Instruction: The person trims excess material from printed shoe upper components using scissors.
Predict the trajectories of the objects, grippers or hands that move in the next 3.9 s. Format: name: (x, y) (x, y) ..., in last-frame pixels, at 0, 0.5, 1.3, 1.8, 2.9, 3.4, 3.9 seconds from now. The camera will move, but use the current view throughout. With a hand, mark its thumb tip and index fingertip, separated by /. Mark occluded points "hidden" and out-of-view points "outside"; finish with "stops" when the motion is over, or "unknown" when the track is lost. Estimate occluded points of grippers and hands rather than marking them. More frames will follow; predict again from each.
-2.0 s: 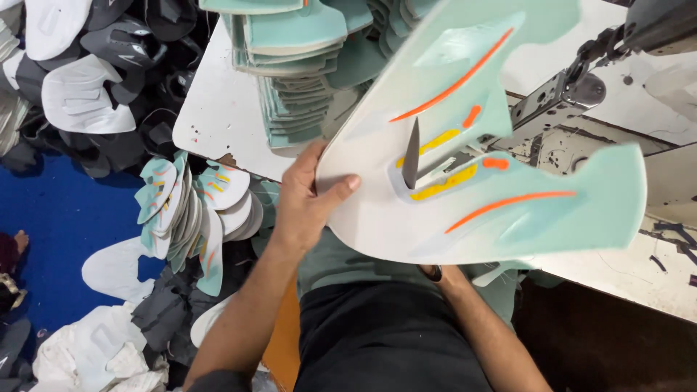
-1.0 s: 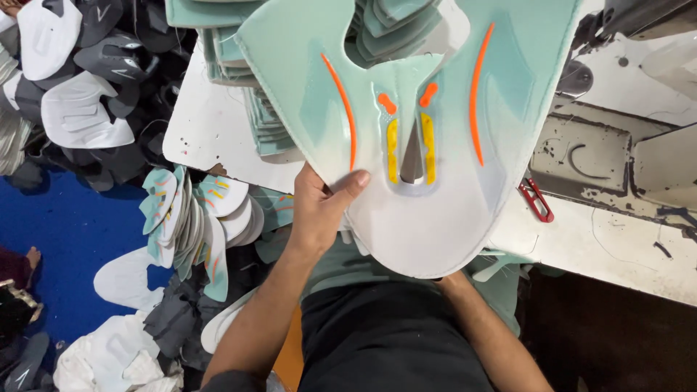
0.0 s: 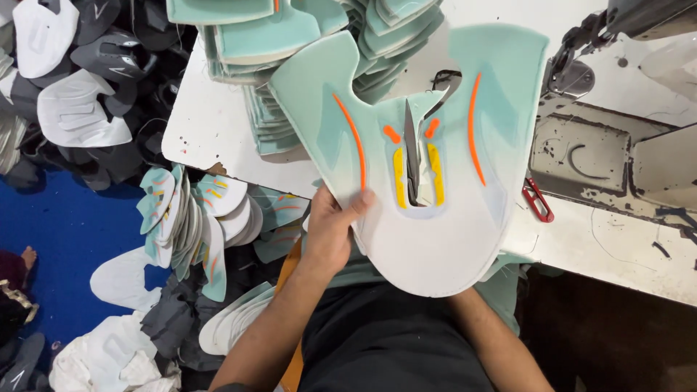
large black scissors: (413, 169) (409, 181) (393, 180) (400, 184) (405, 189) (414, 193) (409, 194)
mint and white printed shoe upper: (417, 169) (408, 197) (378, 214) (389, 223) hidden hidden hidden
left hand: (369, 193)/(366, 171) (359, 192)/(358, 176) (336, 194)/(339, 173) (346, 206)/(346, 182) (127, 173)/(100, 176) unknown
right hand: (421, 234)/(424, 223) (426, 232)/(428, 228) (424, 222)/(425, 229) (418, 216)/(419, 232) (393, 220)/(397, 233) (400, 223)/(404, 240) (397, 226)/(399, 238)

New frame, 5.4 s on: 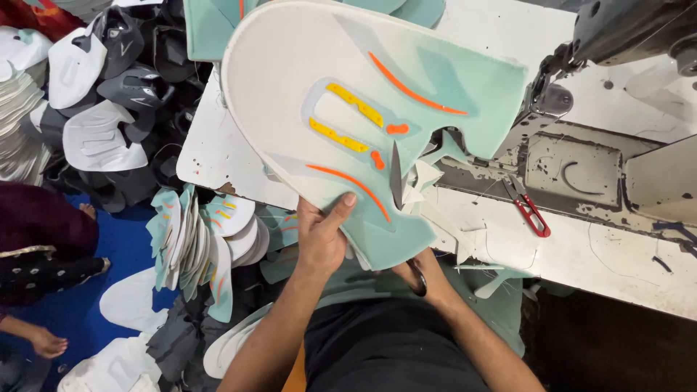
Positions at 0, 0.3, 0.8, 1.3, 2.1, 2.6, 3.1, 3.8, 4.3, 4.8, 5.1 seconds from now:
large black scissors: (397, 191) (408, 193) (404, 184) (427, 179) (440, 187) (448, 180) (454, 180) (457, 195) (463, 175) (457, 179) (457, 186)
mint and white printed shoe upper: (354, 125) (368, 135) (363, 138) (393, 132) (411, 138) (418, 127) (427, 128) (432, 142) (436, 121) (429, 125) (431, 133)
left hand: (352, 198)/(343, 171) (361, 205)/(353, 176) (357, 210)/(355, 187) (201, 193)/(75, 204) (201, 217)/(52, 256) (223, 210)/(78, 237) (214, 202)/(80, 224) (180, 213)/(31, 219) (178, 300)/(186, 314) (207, 220)/(40, 247) (243, 248)/(170, 280)
right hand: (384, 262)/(380, 246) (396, 257)/(391, 247) (401, 257)/(402, 243) (414, 250)/(412, 240) (417, 253)/(414, 240) (427, 245)/(425, 236) (432, 249)/(430, 243) (424, 258)/(413, 249) (415, 257)/(407, 252) (418, 259)/(401, 256) (420, 258)/(400, 251)

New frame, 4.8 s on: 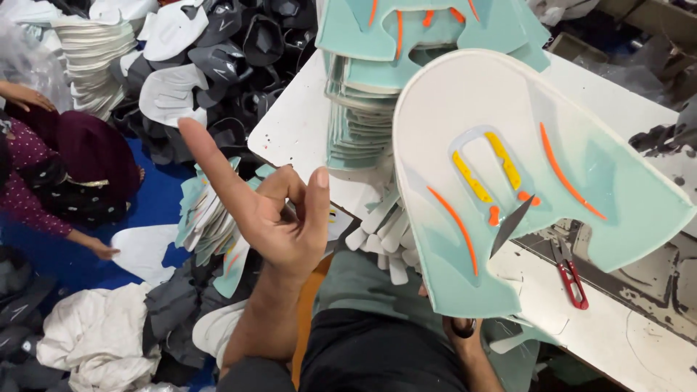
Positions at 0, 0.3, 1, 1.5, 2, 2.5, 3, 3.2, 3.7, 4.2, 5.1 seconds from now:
large black scissors: (509, 229) (509, 234) (512, 228) (508, 230) (503, 229) (511, 228) (502, 231) (501, 231) (510, 225) (511, 222) (489, 229)
left hand: (316, 172)/(189, 141) (318, 215)/(266, 212) (350, 288)/(312, 291) (295, 160)/(189, 112) (288, 169)/(148, 183) (245, 193)/(117, 250) (308, 189)/(238, 179) (327, 202)/(264, 182) (321, 144)/(223, 102) (316, 142)/(209, 104) (410, 220)/(393, 170)
right hand: (449, 293)/(429, 287) (453, 291)/(432, 280) (449, 286)/(429, 279) (444, 287)/(426, 282) (443, 289)/(427, 278) (436, 290)/(424, 282) (437, 307)/(426, 297) (442, 316)/(433, 305) (439, 292)/(430, 285) (419, 341)/(411, 329) (436, 289)/(423, 277)

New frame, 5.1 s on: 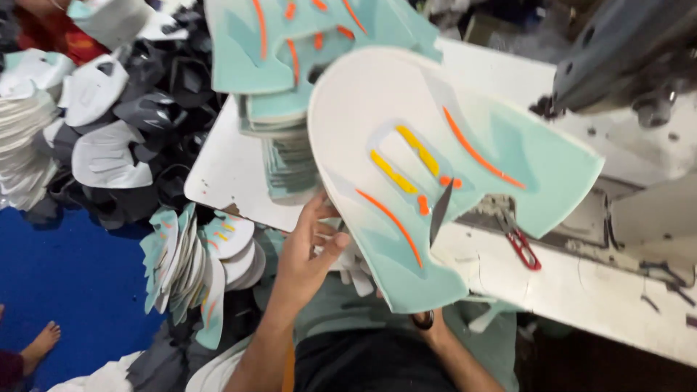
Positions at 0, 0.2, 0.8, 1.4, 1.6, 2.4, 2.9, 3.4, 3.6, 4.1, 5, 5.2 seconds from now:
large black scissors: (439, 216) (434, 223) (426, 242) (404, 248) (399, 256) (399, 252) (401, 250) (389, 256) (386, 250) (390, 254) (392, 261) (404, 255)
mint and white printed shoe upper: (411, 169) (406, 168) (391, 188) (377, 183) (382, 188) (381, 193) (387, 198) (381, 201) (379, 201) (383, 208) (385, 209) (397, 221)
left hand: (350, 236)/(325, 189) (365, 223)/(349, 179) (358, 223)/(340, 196) (335, 204)/(320, 180) (336, 200)/(319, 166) (338, 204)/(319, 160) (346, 210)/(333, 169) (337, 191)/(325, 163) (336, 190)/(322, 160) (340, 196)/(329, 168) (349, 185)/(336, 163) (359, 194)/(350, 168)
right hand: (402, 286)/(390, 276) (398, 286)/(392, 274) (394, 279)/(388, 267) (399, 289)/(403, 289) (400, 293)/(400, 295) (394, 291)/(395, 293) (395, 287)/(396, 288) (386, 299)/(370, 278) (393, 296)/(371, 282) (389, 294)/(373, 277) (388, 291)/(386, 297) (395, 292)/(389, 294)

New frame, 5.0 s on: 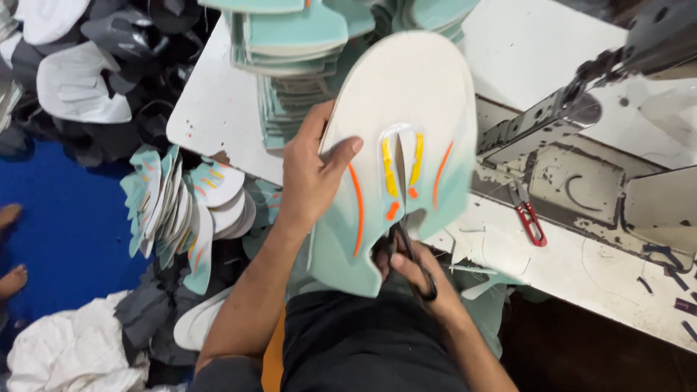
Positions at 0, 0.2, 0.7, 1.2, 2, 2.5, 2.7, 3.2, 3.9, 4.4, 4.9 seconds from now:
large black scissors: (400, 223) (413, 217) (416, 210) (412, 171) (389, 155) (391, 158) (387, 164) (381, 171) (398, 159) (404, 171) (404, 164)
mint and white printed shoe upper: (401, 169) (415, 184) (411, 194) (410, 191) (421, 164) (422, 165) (418, 171) (412, 174) (410, 144) (400, 149) (405, 160)
left hand: (360, 138)/(345, 108) (372, 150)/(362, 116) (376, 165)/(367, 133) (357, 157)/(354, 119) (337, 186)/(327, 152) (334, 183)/(323, 149) (332, 187)/(321, 152) (329, 180)/(320, 144) (359, 188)/(349, 152) (355, 175)/(340, 144) (358, 188)/(348, 160)
right hand: (393, 257)/(389, 259) (402, 259)/(392, 256) (398, 248)/(392, 231) (397, 238)/(404, 213) (358, 226)/(355, 230) (362, 230)/(356, 233) (365, 235)/(359, 236) (378, 247)/(381, 221) (390, 241)/(393, 216) (392, 236)/(394, 210) (390, 232)/(394, 202)

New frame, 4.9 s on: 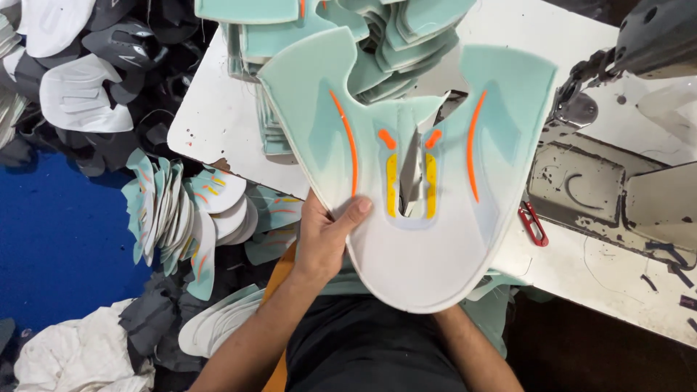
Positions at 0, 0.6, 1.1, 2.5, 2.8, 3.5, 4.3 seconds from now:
large black scissors: (409, 180) (413, 186) (419, 196) (428, 194) (424, 196) (427, 207) hidden
mint and white printed shoe upper: (412, 176) (415, 194) (411, 220) outside (139, 206) (166, 225) (166, 225)
mint and white printed shoe upper: (248, 10) (248, 10) (248, 10) (248, 10) (248, 10) outside (407, 171)
left hand: (366, 203)/(356, 176) (367, 201)/(361, 179) (363, 204)/(357, 171) outside (101, 229)/(84, 254) outside (380, 233)/(377, 197)
right hand: (396, 247)/(400, 217) (416, 237)/(407, 219) (422, 233)/(416, 221) (414, 226)/(415, 239) (408, 227)/(408, 242) (412, 240)/(412, 255) (406, 243)/(399, 231)

